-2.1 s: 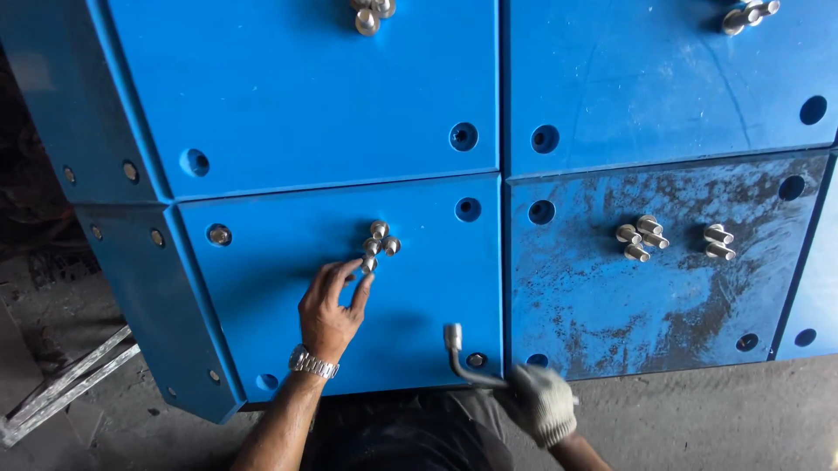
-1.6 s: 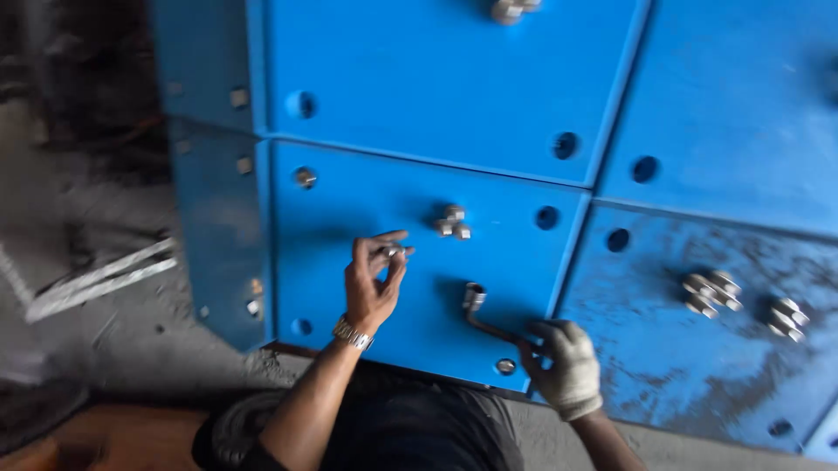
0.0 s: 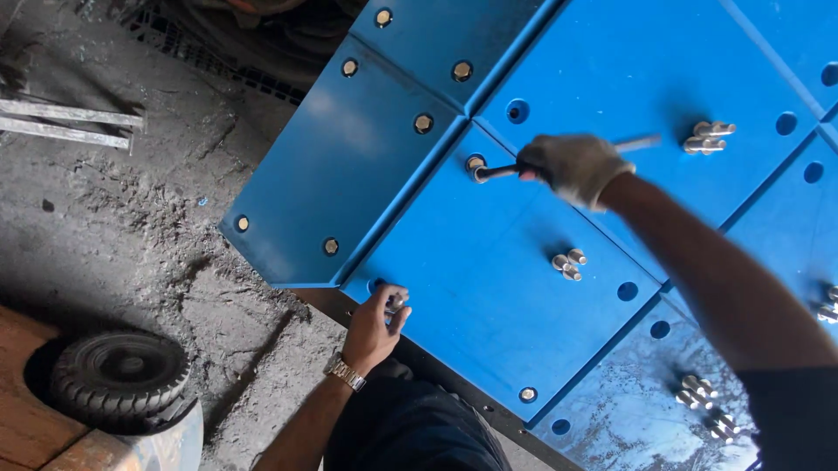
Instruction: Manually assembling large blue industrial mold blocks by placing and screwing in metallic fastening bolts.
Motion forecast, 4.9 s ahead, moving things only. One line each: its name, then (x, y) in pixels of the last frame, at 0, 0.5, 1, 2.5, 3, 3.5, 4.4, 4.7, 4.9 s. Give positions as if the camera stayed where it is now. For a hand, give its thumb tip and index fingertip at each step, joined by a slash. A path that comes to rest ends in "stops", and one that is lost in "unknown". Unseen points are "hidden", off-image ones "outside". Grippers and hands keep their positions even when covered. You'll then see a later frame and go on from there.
L-shaped socket wrench: (550, 161) (517, 116) (504, 103) (427, 130) (515, 227) (520, 100) (509, 278) (523, 317) (521, 317)
steel hex bolt: (393, 305) (396, 307) (400, 306) (370, 291) (362, 291) (332, 291) (385, 273) (387, 263) (386, 257)
steel hex bolt: (475, 164) (462, 176) (451, 171) (460, 159) (484, 168) (468, 163) (478, 156) stops
left hand: (408, 306)/(403, 291) (411, 307)/(409, 295) (415, 306)/(412, 294) (386, 294)/(382, 283) (376, 292)/(372, 282) (351, 291)/(347, 278) (381, 281)/(378, 263) (387, 272)/(386, 258) (385, 264)/(385, 257)
right hand: (530, 178)/(523, 171) (518, 151)/(509, 143) (502, 136)/(477, 130) (402, 113)/(393, 133) (519, 260)/(512, 263) (489, 75)/(507, 80) (509, 305)/(516, 316) (517, 345)/(522, 359) (513, 344)/(517, 356)

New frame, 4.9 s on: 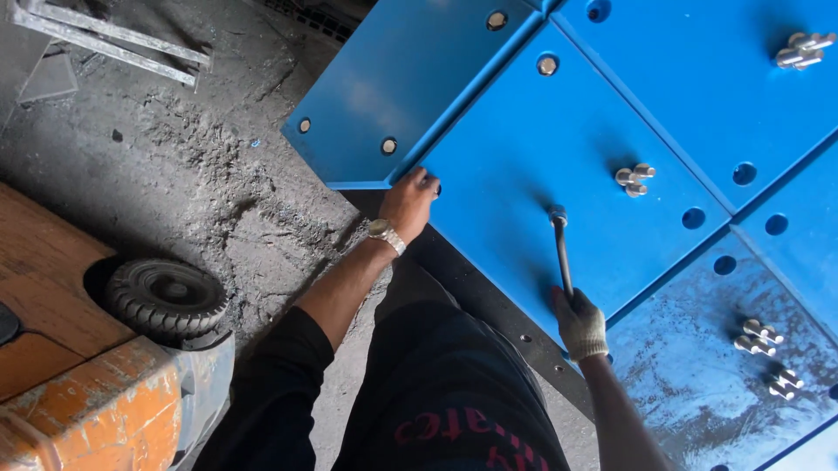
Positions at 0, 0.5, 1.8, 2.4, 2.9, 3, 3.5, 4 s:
L-shaped socket wrench: (564, 266) (544, 264) (542, 264) (534, 273) (526, 291) stops
steel hex bolt: (433, 187) (430, 187) (424, 186) (423, 188) (417, 201) (415, 197) (420, 195) (426, 195)
steel hex bolt: (635, 190) (635, 190) (635, 190) (635, 190) (635, 190) (635, 190) (707, 241) (703, 226)
left hand: (432, 194)/(433, 187) (426, 194)/(430, 186) (424, 195)/(419, 186) (420, 194)/(418, 184) (416, 204)/(423, 199) (419, 202)/(416, 192) (415, 206)/(428, 198) (427, 205)/(428, 195)
right hand: (554, 291)/(557, 305) (543, 289)/(550, 308) (542, 285)/(540, 290) (536, 296)/(548, 300) (599, 217)/(624, 206) (604, 204)/(629, 194) (685, 233)/(697, 236) (681, 235)/(684, 227)

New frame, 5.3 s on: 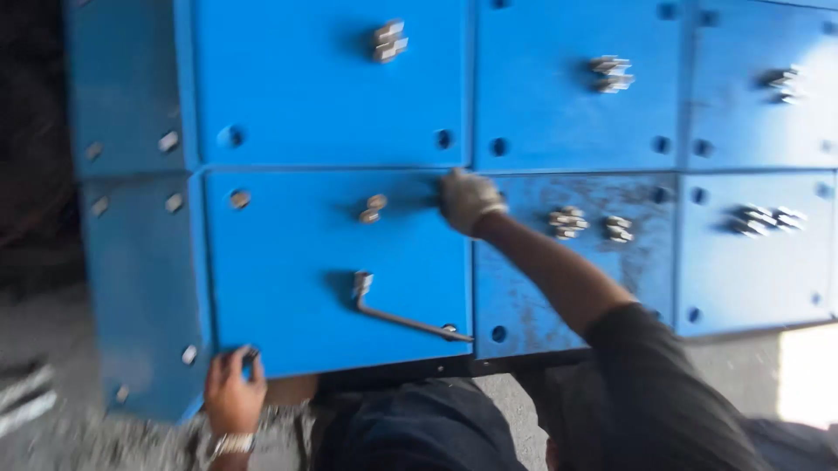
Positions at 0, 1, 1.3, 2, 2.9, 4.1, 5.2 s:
L-shaped socket wrench: (403, 322) (403, 322) (403, 322) (403, 322) (373, 343) (319, 338) (319, 338)
steel hex bolt: (249, 357) (256, 341) (258, 337) (240, 354) stops
steel hex bolt: (448, 191) (473, 193) (467, 189) (449, 189) (433, 192) stops
pair of steel bolts: (373, 209) (373, 209) (373, 209) (373, 209) (326, 280) (320, 289) (320, 289)
black-stained blue panel: (576, 264) (576, 264) (576, 264) (576, 264) (576, 264) (543, 266) (525, 245)
right hand: (445, 200)/(449, 191) (465, 212)/(473, 186) (460, 198)/(461, 189) (443, 192)/(455, 183) (399, 346)/(395, 335) (528, 342)/(542, 341) (600, 299)/(581, 324)

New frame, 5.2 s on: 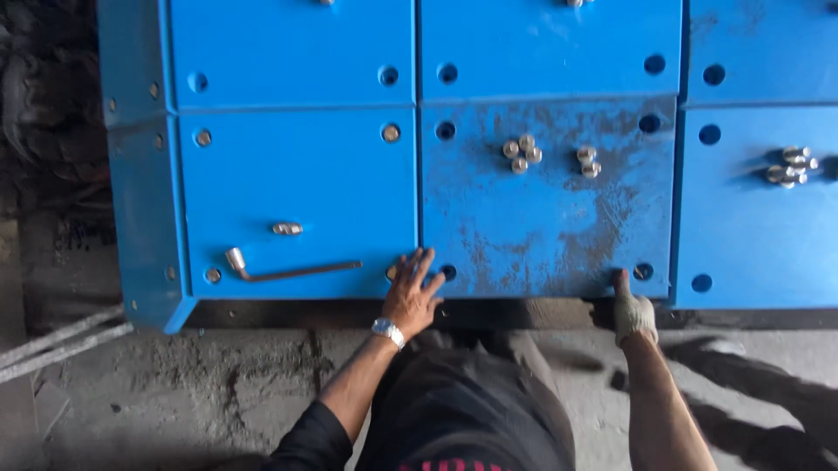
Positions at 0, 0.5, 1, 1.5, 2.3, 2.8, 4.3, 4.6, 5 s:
black-stained blue panel: (547, 199) (545, 188) (545, 191) (550, 185) (549, 190) (528, 202) (545, 201) (546, 194) (540, 182)
left hand: (441, 300)/(444, 278) (437, 290)/(442, 272) (439, 297)/(441, 277) (441, 292)/(442, 270) (440, 291)/(442, 272) (420, 304)/(418, 284) (418, 302)/(416, 280) (421, 299)/(420, 278) (419, 294)/(422, 273)
right hand: (625, 265)/(606, 294) (642, 264)/(615, 292) (639, 268)/(622, 290) (638, 266)/(622, 290) (635, 262)/(615, 285) (618, 290)/(629, 293) (625, 307)/(624, 309) (621, 276)/(613, 299) (623, 263)/(617, 286)

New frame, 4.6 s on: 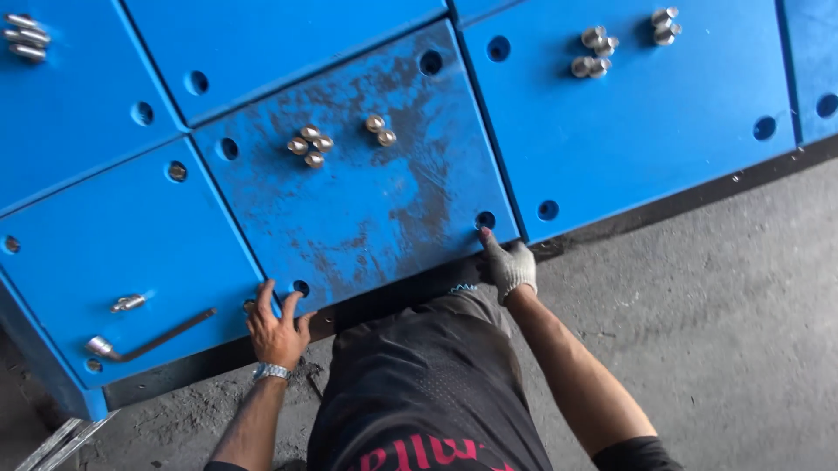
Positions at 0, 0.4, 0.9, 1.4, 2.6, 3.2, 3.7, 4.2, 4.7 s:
black-stained blue panel: (360, 177) (363, 170) (366, 180) (395, 156) (391, 156) (396, 167) (392, 175) (387, 175) (379, 180)
steel hex bolt: (297, 145) (297, 145) (297, 145) (297, 145) (297, 145) (240, 165) (235, 142) (240, 140) (232, 146)
left hand: (310, 311)/(296, 294) (308, 307)/(300, 287) (299, 312)/(299, 290) (308, 295)/(319, 272) (298, 234)/(284, 223) (257, 159)/(250, 160) (230, 147)/(229, 123) (250, 146)/(242, 143) (236, 152)/(239, 144)
right hand: (483, 230)/(494, 250) (484, 214)/(498, 234) (485, 218)/(497, 230) (516, 207)/(518, 230) (493, 210)/(500, 222) (495, 219)/(504, 236) (492, 223)/(498, 242) (487, 222)/(499, 240) (484, 221)/(493, 240)

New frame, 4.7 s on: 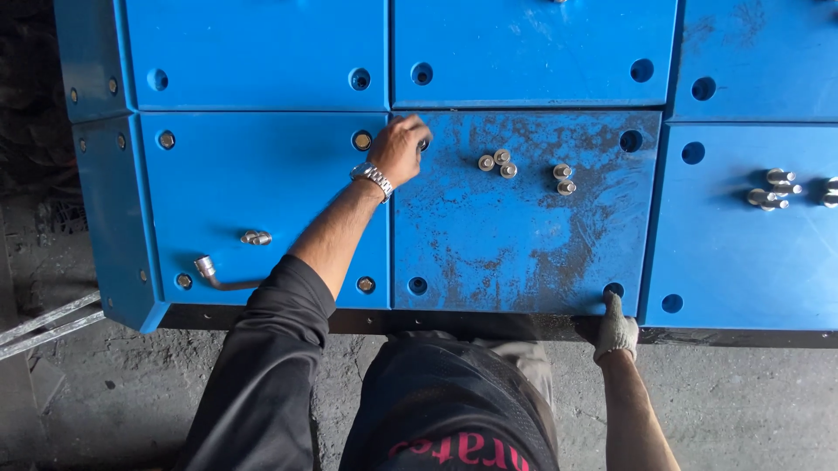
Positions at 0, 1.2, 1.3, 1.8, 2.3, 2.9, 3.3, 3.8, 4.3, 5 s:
steel hex bolt: (423, 141) (425, 140) (423, 139) (422, 135) (419, 136) (416, 133) (393, 136) (408, 133) stops
steel hex bolt: (566, 187) (566, 187) (566, 187) (566, 187) (566, 187) (587, 311) (594, 311) (584, 280) (592, 274) (596, 272)
left hand: (417, 147)/(424, 141) (421, 148)/(424, 136) (422, 149)/(421, 137) (419, 145)/(422, 135) (420, 148)/(415, 135) (407, 135)/(407, 126) (379, 133)/(384, 127) (414, 211)/(411, 208) (413, 253)/(410, 250) (409, 258)/(405, 254)
right hand: (612, 291)/(603, 307) (609, 293)/(606, 311) (608, 293)/(604, 310) (611, 290)/(603, 306) (559, 205)/(580, 191) (592, 307)/(590, 307) (590, 320)/(603, 309) (590, 288)/(593, 279) (591, 277)/(599, 274) (592, 271)/(608, 276)

